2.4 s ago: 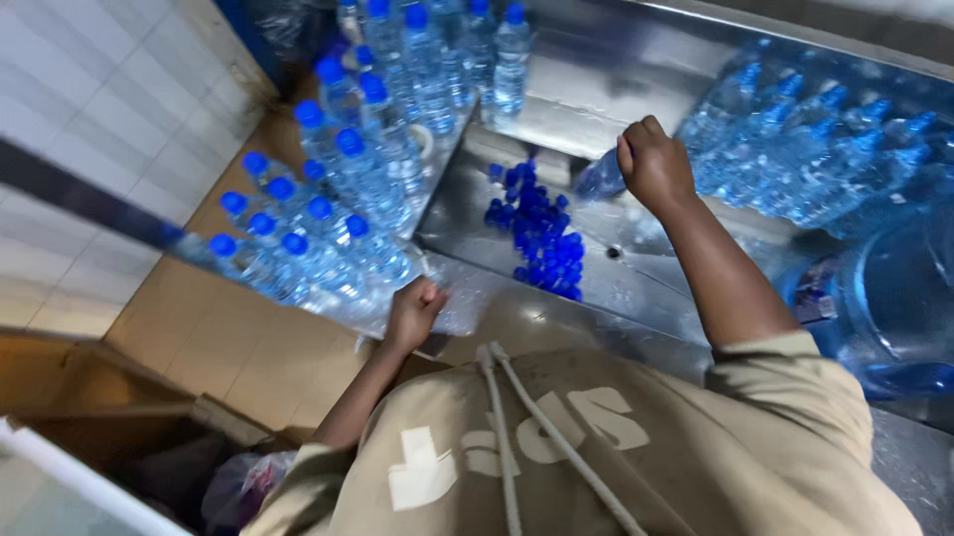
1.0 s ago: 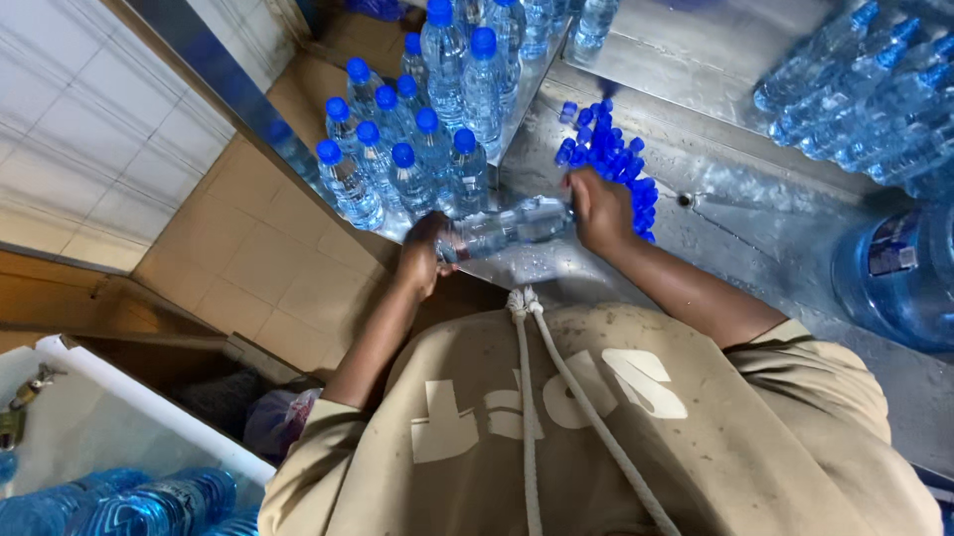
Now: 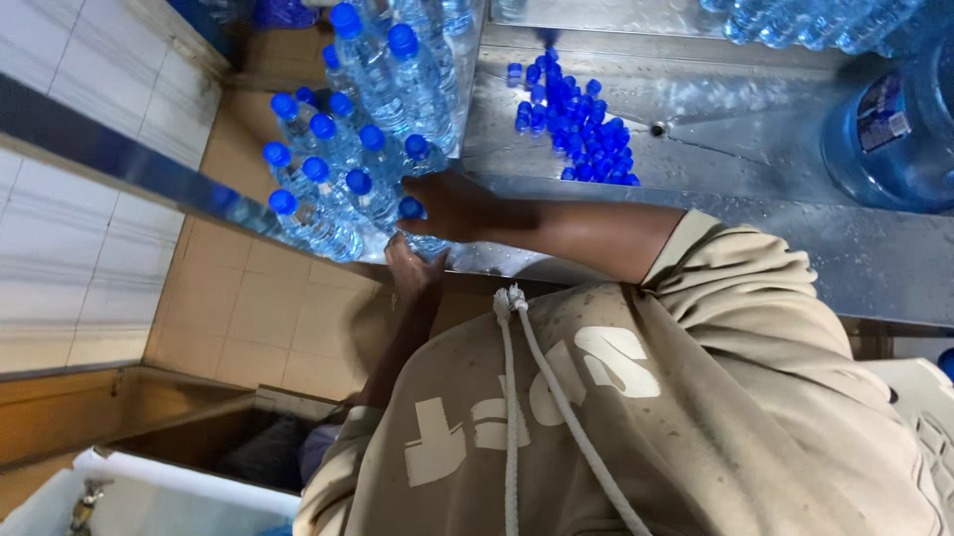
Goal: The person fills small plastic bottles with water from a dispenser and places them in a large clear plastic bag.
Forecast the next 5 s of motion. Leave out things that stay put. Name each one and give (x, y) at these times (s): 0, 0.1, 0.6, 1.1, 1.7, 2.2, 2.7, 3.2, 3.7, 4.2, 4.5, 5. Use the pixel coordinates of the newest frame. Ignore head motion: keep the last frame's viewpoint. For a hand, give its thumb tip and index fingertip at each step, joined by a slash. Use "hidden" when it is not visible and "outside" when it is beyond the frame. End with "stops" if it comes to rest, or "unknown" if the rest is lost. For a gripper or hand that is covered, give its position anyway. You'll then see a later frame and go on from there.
small clear water bottle: (423, 232) (428, 225) (413, 215) stops
small clear water bottle: hidden hidden hidden outside outside (557, 184) (485, 230) (439, 276) (361, 285) (361, 229) (338, 241) (338, 241)
left hand: (452, 246)/(403, 229) (451, 240)/(402, 226) (447, 252)/(396, 245) (504, 211)/(475, 190) (505, 189)/(490, 169) (476, 181)/(511, 185) (427, 240)/(440, 236) (424, 322)/(411, 293) (400, 285)/(354, 264) (397, 234)/(344, 239) (394, 256)/(342, 260) (496, 221)/(476, 215)
right hand: (402, 229)/(413, 205) (421, 214)/(431, 191) (621, 170)/(626, 156) (680, 59)/(688, 39) outside (616, 114)/(590, 112) (550, 172)/(528, 167) (491, 216)/(493, 230) (358, 279)/(387, 269) (456, 253)/(443, 245) (584, 182)/(583, 178) (603, 201)/(601, 194)

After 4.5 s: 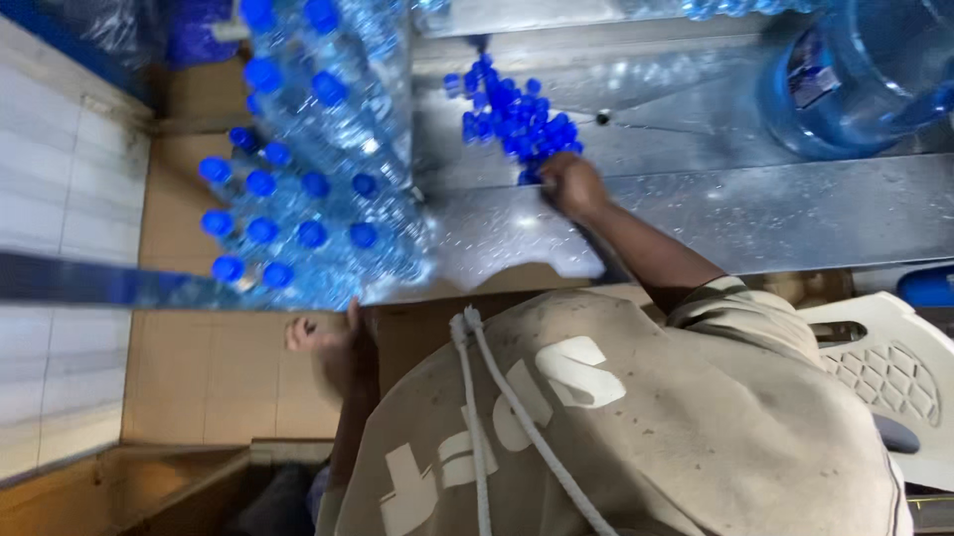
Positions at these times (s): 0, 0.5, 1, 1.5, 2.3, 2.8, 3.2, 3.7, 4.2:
small clear water bottle: hidden outside outside outside (504, 219) (456, 297) (415, 324) (360, 319) (367, 290)
left hand: (361, 298)/(308, 313) (458, 247)/(436, 247) (469, 219)/(459, 204) (462, 224)/(455, 207) (441, 227)/(464, 230) (401, 296)/(413, 304) (360, 316)/(379, 326) (377, 341)/(328, 320) (393, 299)/(370, 317)
right hand: (540, 189)/(538, 185) (563, 201)/(559, 194) (608, 17)/(601, 12) outside (537, 142)/(528, 158) (496, 253)/(495, 222) (468, 274)/(473, 249) (380, 275)/(416, 275) (474, 192)/(489, 191)

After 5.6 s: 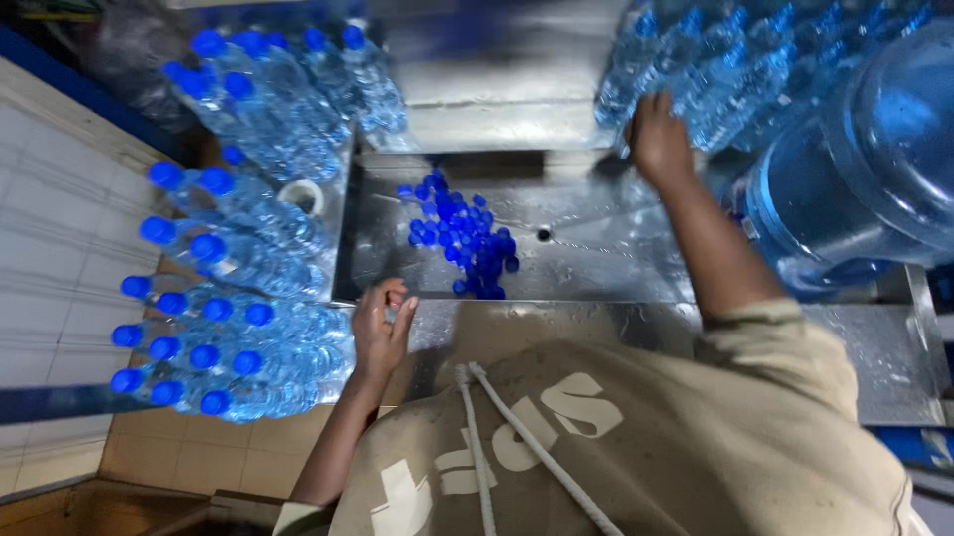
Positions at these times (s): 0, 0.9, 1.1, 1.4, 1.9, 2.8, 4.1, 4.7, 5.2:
small clear water bottle: (632, 137) (435, 305) (428, 288) (435, 276) (419, 160) (406, 76) stops
small clear water bottle: hidden hidden hidden hidden hidden hidden (546, 132) (413, 306) (413, 347)
left hand: (411, 299)/(401, 286) (376, 298)/(386, 301) (371, 283)/(377, 286) (377, 277)/(384, 281) (415, 317)/(379, 262) (419, 351)/(385, 283) (434, 294)/(406, 272) (375, 276)/(381, 284) (390, 289)/(384, 283)
right hand: (637, 120)/(644, 103) (492, 257)/(499, 254) (478, 254)/(483, 246) (480, 230)/(494, 249) (408, 117)/(425, 112) (409, 202)/(401, 193) (560, 128)/(560, 117) (480, 250)/(492, 243) (495, 279)/(506, 265)

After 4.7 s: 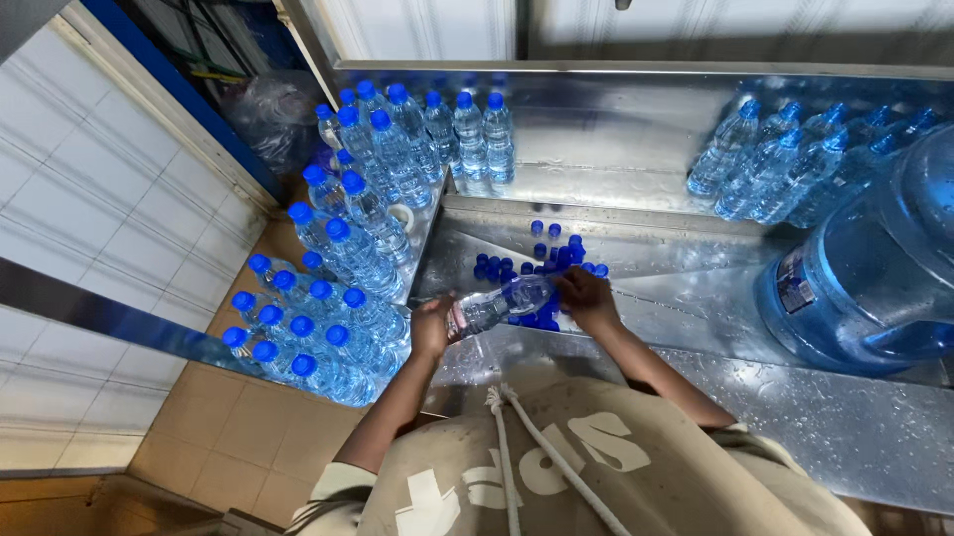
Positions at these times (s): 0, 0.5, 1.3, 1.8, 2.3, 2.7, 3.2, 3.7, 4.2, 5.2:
small clear water bottle: (501, 304) (505, 331) (513, 213) (528, 135) (535, 127) stops
small clear water bottle: hidden hidden hidden hidden hidden (742, 182) (747, 183) (526, 288) (533, 308) (514, 231)
left hand: (452, 294)/(455, 302) (473, 298)/(461, 299) (511, 310)/(490, 249) (473, 384)/(459, 317) (490, 380)/(466, 313) (483, 395)/(462, 317) (482, 386)/(458, 311) (480, 279)/(490, 287) (483, 292)/(488, 305) (520, 266)/(496, 234)
right hand: (551, 281)/(561, 279) (562, 309)/(572, 299) (505, 233)/(512, 223) (515, 152)/(535, 129) (544, 225)/(544, 223) (777, 121)/(773, 101) (783, 137)/(788, 118) (580, 264)/(573, 268) (590, 287)/(580, 292) (514, 220)/(540, 228)

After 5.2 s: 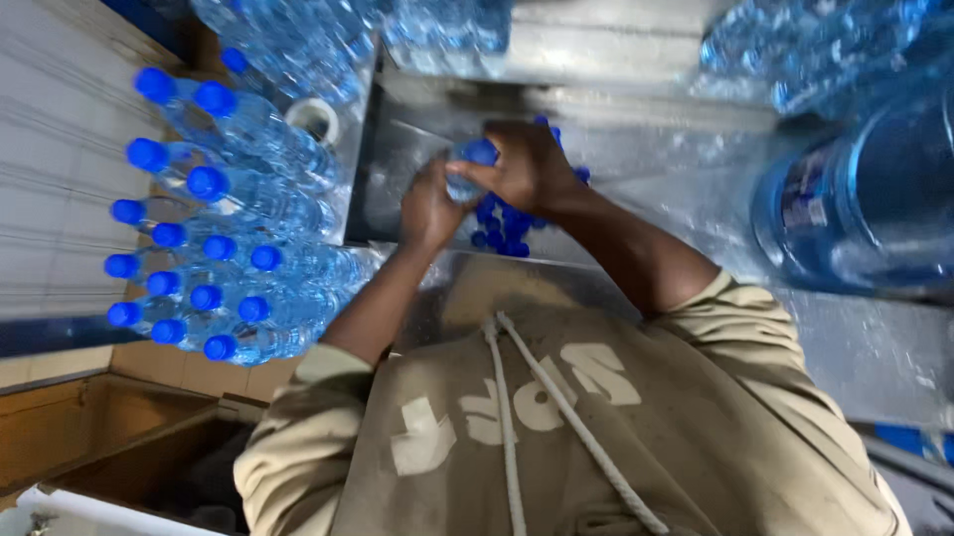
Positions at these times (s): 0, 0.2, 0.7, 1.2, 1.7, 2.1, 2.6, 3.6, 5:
small clear water bottle: (467, 173) (434, 96) (422, 7) (414, 24) (417, 7) stops
small clear water bottle: hidden hidden hidden hidden (843, 50) (828, 48) (757, 60) (545, 191) (469, 38)
left hand: (481, 198)/(450, 157) (469, 128)/(426, 102) (452, 45)/(396, 25) (443, 73)/(390, 48) (434, 115)/(403, 91) (460, 107)/(441, 89) (503, 104)/(495, 115) (513, 167)/(507, 166) (493, 60)/(457, 53)
right hand: (467, 156)/(502, 164) (540, 154)/(559, 152) (575, 200)/(590, 178) (571, 197)/(577, 178) (670, 147)/(660, 139) outside (771, 40)/(783, 24) (624, 163)/(608, 183) (498, 112)/(507, 93)

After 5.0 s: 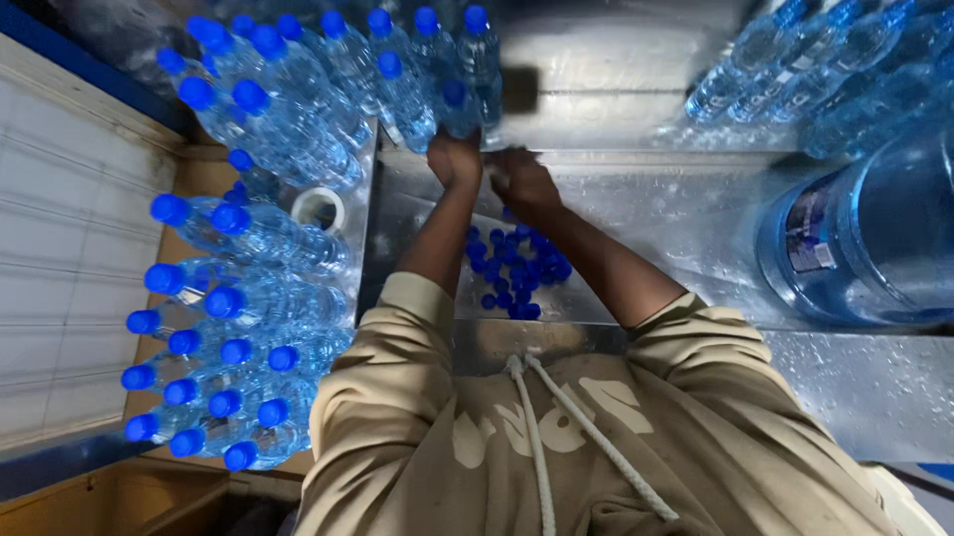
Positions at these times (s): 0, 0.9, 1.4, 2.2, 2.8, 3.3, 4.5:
small clear water bottle: (458, 115) (461, 96) stops
small clear water bottle: (730, 71) (723, 68) (715, 77) (565, 175) (507, 281) (526, 302) (413, 173)
left hand: (480, 127)/(446, 123) (544, 240)/(525, 203) (531, 236)/(528, 227) (462, 222)/(468, 227) (448, 254)/(447, 260) (465, 260)/(466, 269) (438, 176)/(399, 171)
right hand: (491, 180)/(498, 161) outside (734, 17)/outside (624, 144)/(621, 136) (563, 268)/(570, 253) (582, 307)/(583, 279) (505, 216)/(498, 205)

